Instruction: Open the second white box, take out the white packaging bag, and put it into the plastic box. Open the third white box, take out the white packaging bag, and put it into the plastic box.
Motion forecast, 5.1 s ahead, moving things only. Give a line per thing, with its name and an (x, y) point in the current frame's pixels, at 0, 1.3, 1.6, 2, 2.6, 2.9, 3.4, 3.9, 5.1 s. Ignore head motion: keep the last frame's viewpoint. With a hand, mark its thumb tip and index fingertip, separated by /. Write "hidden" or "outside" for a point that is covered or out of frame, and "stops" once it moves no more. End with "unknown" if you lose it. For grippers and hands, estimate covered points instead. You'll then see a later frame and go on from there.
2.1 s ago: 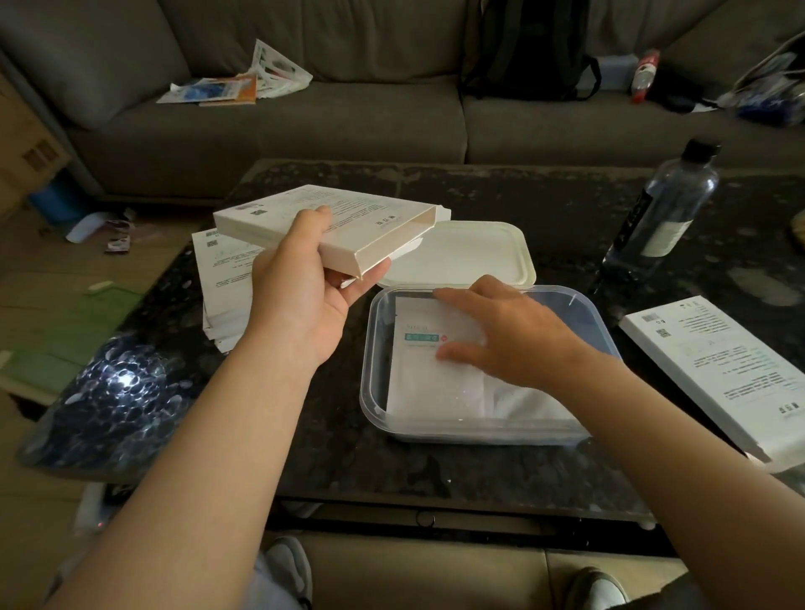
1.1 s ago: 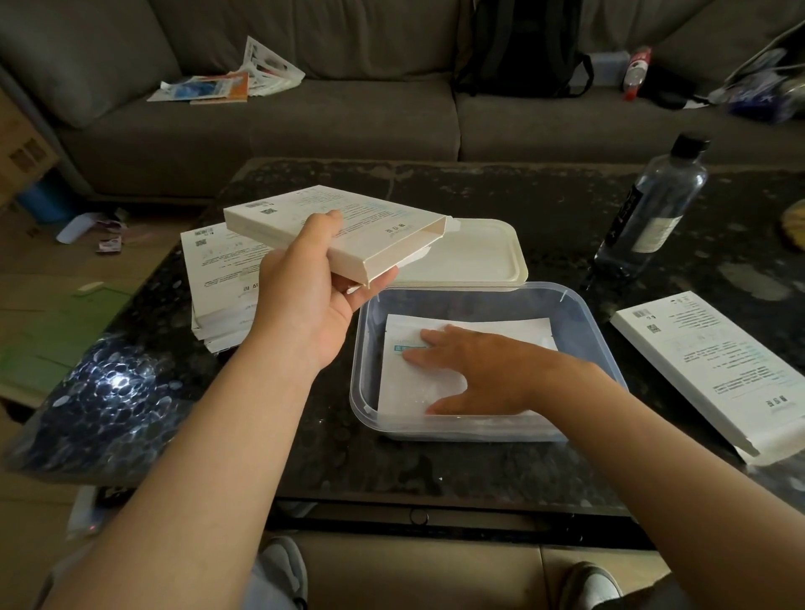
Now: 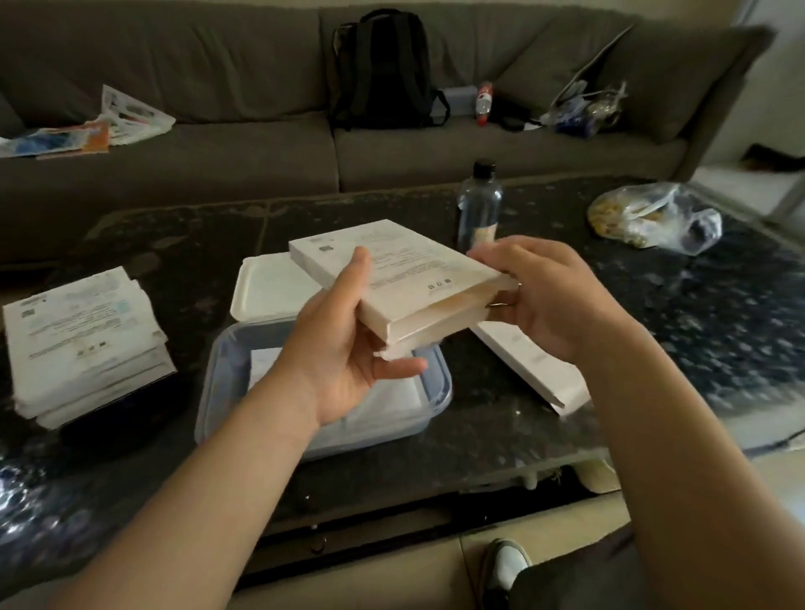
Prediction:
white cardboard box: (396, 277) (576, 328) (507, 329) stops
white cardboard box: (82, 330) (82, 330) (82, 330) (82, 330) (82, 330) (91, 323) (100, 310) (225, 287) (284, 312)
left hand: (368, 248)/(399, 261) (528, 337)/(510, 328) (516, 315)/(493, 311) (379, 258)/(369, 258) (18, 325)/(11, 310) (10, 357)/(32, 341) (14, 347)/(25, 317) (189, 296)/(191, 275) (291, 325)/(279, 289)
right hand: (477, 248)/(465, 260) (602, 325)/(589, 310) (599, 291)/(581, 271) (416, 252)/(402, 238) (149, 310)/(159, 321) (134, 315)/(147, 328) (141, 302)/(144, 313) (285, 281)/(273, 280) (321, 312)/(318, 317)

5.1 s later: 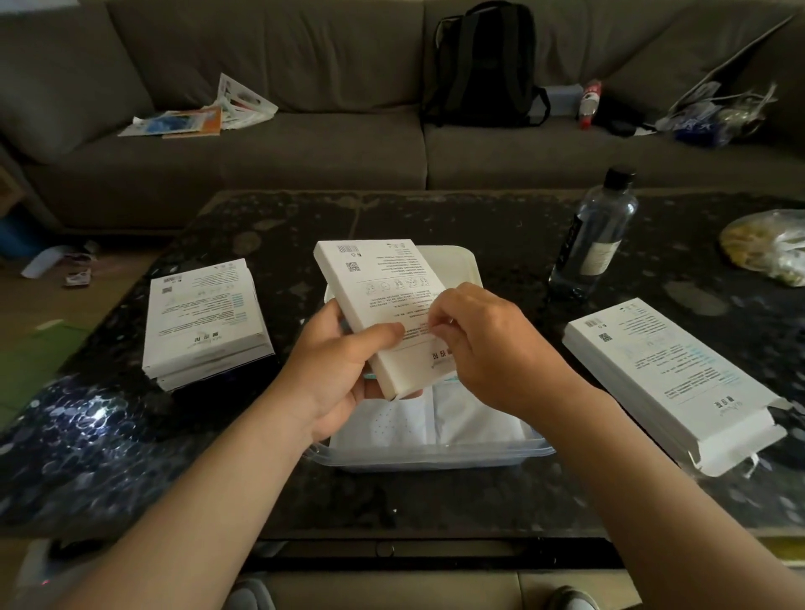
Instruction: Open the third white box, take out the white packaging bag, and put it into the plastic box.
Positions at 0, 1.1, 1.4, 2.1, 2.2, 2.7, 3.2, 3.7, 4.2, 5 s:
white cardboard box: (390, 312) (342, 281) (348, 277) (362, 278) (365, 282) (380, 290) (380, 295) (378, 297) (373, 293) (369, 289)
left hand: (404, 329)/(394, 289) (350, 293)/(330, 261) (357, 295)/(339, 260) (359, 297)/(354, 266) (358, 295)/(360, 269) (354, 293)/(383, 286) (358, 297)/(374, 281) (362, 300)/(374, 280) (349, 292)/(365, 276) (344, 289)/(359, 275)
right hand: (437, 320)/(432, 324) (452, 336)/(446, 339) (474, 272)/(471, 275) (422, 321)/(431, 286) (430, 327)/(431, 282) (418, 320)/(449, 265) (450, 287)/(455, 284) (459, 293)/(469, 293) (476, 282)/(460, 279) (467, 267)/(450, 266)

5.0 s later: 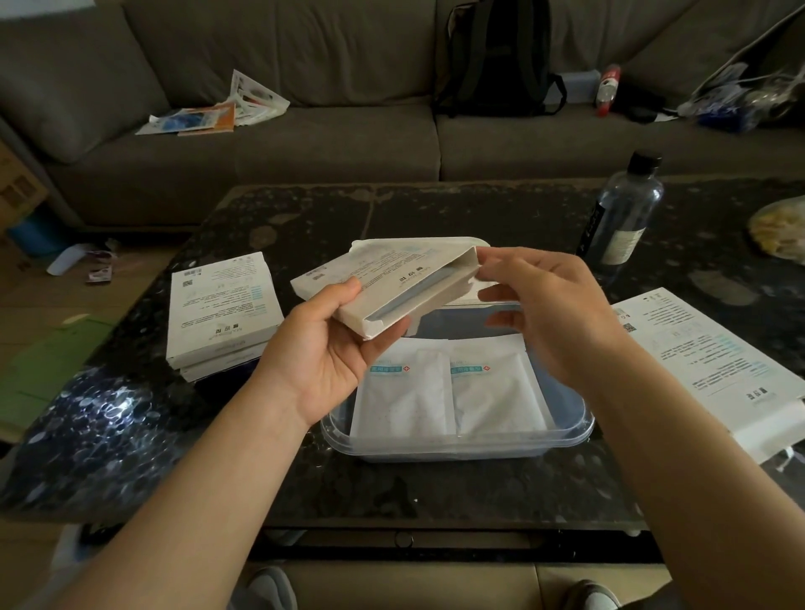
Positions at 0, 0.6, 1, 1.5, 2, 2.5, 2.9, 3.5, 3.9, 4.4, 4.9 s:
white cardboard box: (386, 280) (364, 272) (367, 272) (369, 279) (377, 288) (373, 290) (355, 280) (338, 281) (321, 273) (328, 274) (342, 277)
white sachet with teal label: hidden hidden hidden hidden (397, 313) (393, 314) (398, 306) (446, 261) (499, 329) (487, 384) (488, 385)
left hand: (363, 278)/(377, 265) (357, 277)/(360, 259) (358, 273)/(370, 265) (351, 267)/(373, 262) (361, 279)/(377, 272) (356, 281)/(372, 275) (347, 273)/(354, 264) (342, 274)/(340, 267) (327, 273)/(321, 264) (332, 271)/(324, 263) (347, 275)/(337, 264)
right hand: (488, 256)/(470, 255) (384, 330)/(384, 321) (379, 313)/(382, 315) (425, 303)/(408, 264) (417, 316)/(403, 303) (417, 313)/(409, 293) (416, 306)/(438, 303) (500, 235)/(507, 237) (515, 252)/(519, 254) (468, 347)/(459, 312) (458, 426)/(446, 354)

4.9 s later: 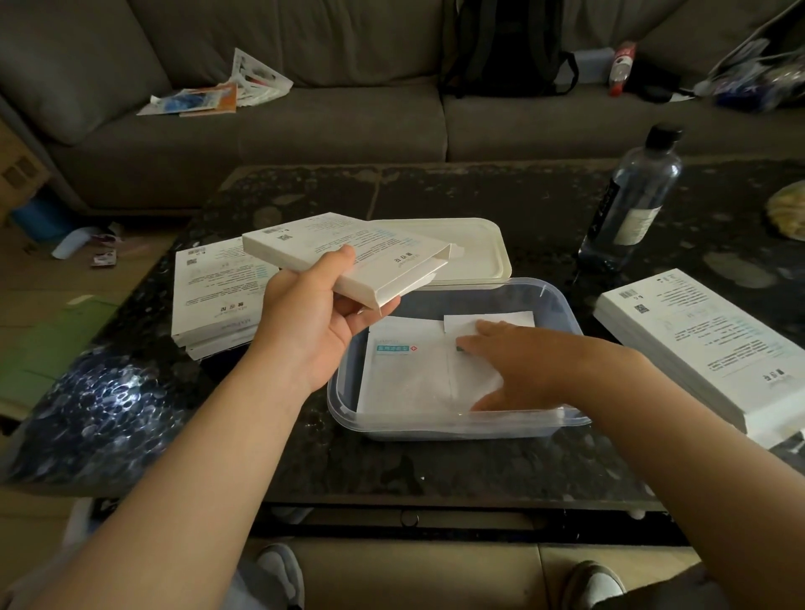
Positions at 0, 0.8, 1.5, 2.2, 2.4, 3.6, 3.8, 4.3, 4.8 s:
white cardboard box: (348, 253) (344, 255) (379, 256) (382, 262) (378, 263) (301, 243) (300, 244) (304, 246) (309, 246)
white sachet with teal label: (497, 365) (498, 368) (497, 389) stops
white sachet with teal label: hidden hidden hidden (393, 289) (394, 293) (426, 331) (408, 351) (400, 364) (399, 371)
left hand: (354, 251)/(343, 240) (349, 253)/(338, 239) (347, 238)/(367, 244) (360, 249)/(385, 250) (359, 249)/(377, 248) (306, 237)/(294, 238) (306, 237)/(291, 236) (309, 240)/(300, 237) (316, 240)/(304, 237)
right hand: (465, 405)/(453, 335) (476, 411)/(460, 330) (436, 279)/(422, 238) (416, 292)/(402, 272) (421, 287)/(420, 280) (443, 270)/(453, 275) (418, 302)/(424, 297) (399, 368)/(398, 308) (401, 407)/(380, 341)

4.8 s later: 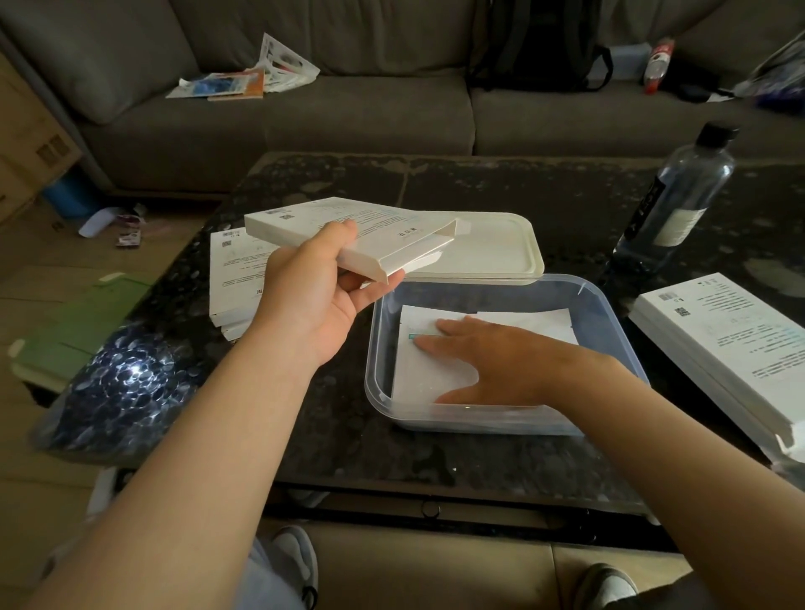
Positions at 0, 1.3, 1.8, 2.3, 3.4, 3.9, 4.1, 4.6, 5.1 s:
white cardboard box: (353, 231) (410, 245) (397, 251) (388, 245) (369, 237) (373, 239) (375, 239) (382, 240) (383, 242)
white sachet with teal label: (440, 361) (458, 362) stops
white sachet with teal label: hidden (436, 250) (437, 273) (482, 250) (528, 344) (534, 360) stops
left hand: (362, 226)/(349, 223) (378, 217)/(405, 231) (382, 232)/(400, 236) (386, 231)/(391, 231) (377, 232)/(364, 227) (380, 233)/(365, 227) (384, 235)/(366, 225) (390, 236)/(371, 225) (389, 237)/(373, 228)
right hand: (434, 397)/(414, 331) (444, 271)/(439, 238) (451, 275)/(449, 265) (504, 240)/(511, 238) (525, 295)/(528, 259) (478, 392)/(474, 321) (483, 395)/(478, 323) (499, 400)/(489, 320) (501, 400)/(491, 325)

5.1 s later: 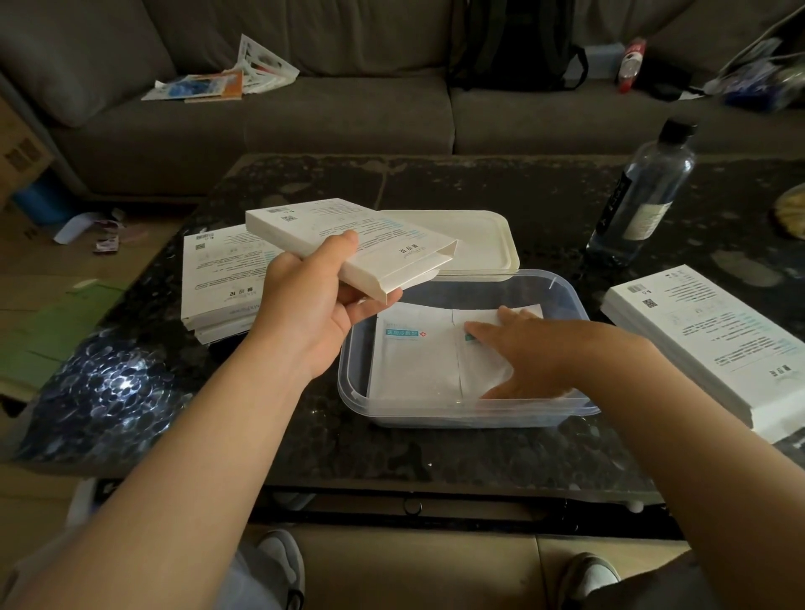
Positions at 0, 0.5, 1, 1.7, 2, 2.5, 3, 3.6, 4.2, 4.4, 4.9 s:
white cardboard box: (353, 241) (388, 249) (383, 257) (319, 238) (305, 232) (310, 233) (319, 234) (352, 235) (373, 244) (372, 245) (340, 240)
white sachet with teal label: hidden (401, 251) (395, 264) (475, 226) (454, 303) (414, 346) (411, 353) stops
white sachet with teal label: hidden hidden hidden hidden hidden hidden hidden (373, 231) (389, 266) (386, 261) (461, 213)
left hand: (358, 236)/(343, 228) (345, 215)/(380, 236) (355, 220)/(385, 237) (318, 222)/(318, 224) (301, 215)/(297, 223) (304, 217)/(298, 224) (312, 217)/(305, 223) (301, 204)/(320, 224) (338, 209)/(371, 228) (335, 211)/(366, 228) (316, 213)/(333, 227)
right hand: (476, 395)/(466, 321) (433, 290)/(419, 234) (425, 278)/(417, 265) (534, 190)/(540, 199) (482, 249)/(482, 253) (414, 333)/(403, 276) (403, 392)/(387, 322) (413, 286)/(417, 253) (395, 290)/(388, 252) (402, 284)/(409, 260) (507, 199)/(506, 201)

